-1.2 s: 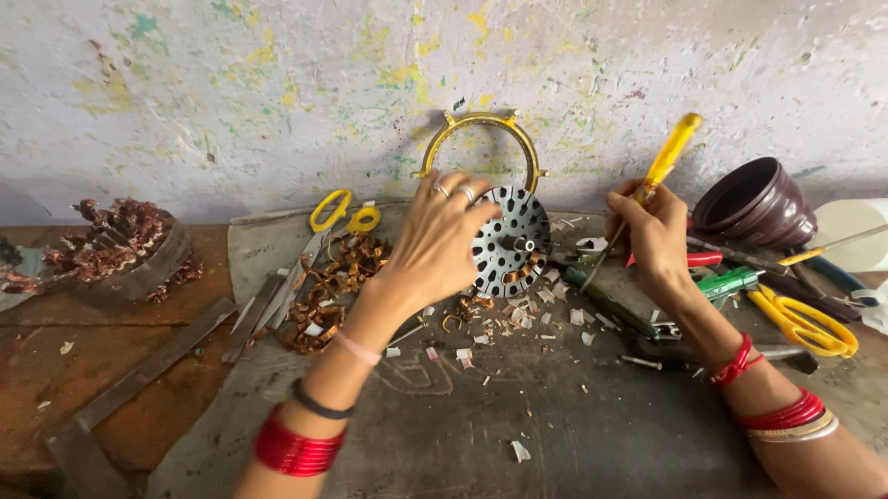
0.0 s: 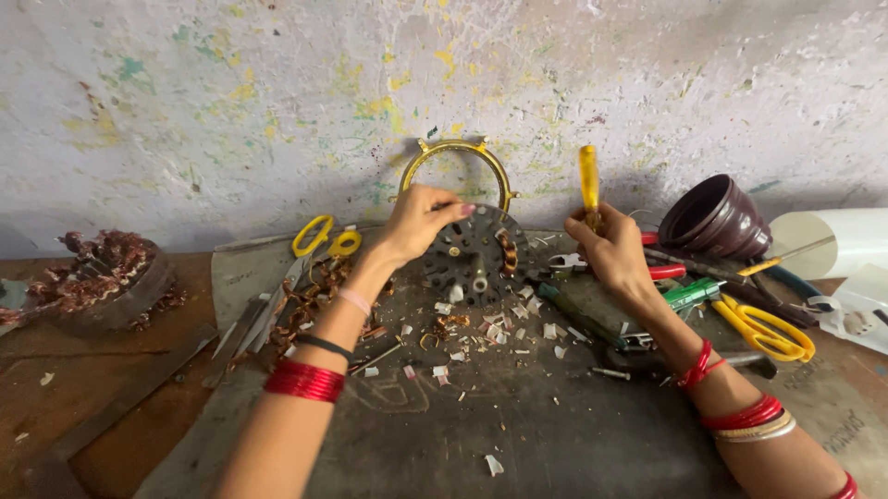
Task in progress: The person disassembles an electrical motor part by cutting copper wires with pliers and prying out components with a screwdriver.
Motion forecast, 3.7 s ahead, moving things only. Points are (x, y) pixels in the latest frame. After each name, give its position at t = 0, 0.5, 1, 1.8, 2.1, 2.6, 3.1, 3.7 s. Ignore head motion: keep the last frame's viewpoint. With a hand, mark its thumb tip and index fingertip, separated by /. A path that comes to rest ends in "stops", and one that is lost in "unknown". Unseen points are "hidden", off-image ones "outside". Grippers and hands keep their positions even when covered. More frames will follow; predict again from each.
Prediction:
round slotted motor stator: (472, 258) (472, 257) (457, 261) stops
yellow-handled screwdriver: (591, 212) (641, 191) (577, 267) (567, 289) stops
red-handled cutting pliers: (641, 265) (641, 265) (641, 265) (584, 261) (582, 254) (567, 256) (595, 213) (505, 229)
left hand: (471, 211)/(466, 218) (456, 205)/(460, 220) (452, 207)/(449, 221) (450, 215)/(447, 218) (442, 212)/(445, 208) (447, 213)/(451, 216) (445, 203)/(443, 238) (453, 210)/(461, 221)
right hand: (569, 222)/(573, 223) (614, 189)/(609, 196) (580, 247)/(590, 234) (620, 300)/(613, 252) (624, 282)/(626, 259) (611, 277)/(581, 245) (635, 231)/(625, 200) (564, 237)/(540, 195)

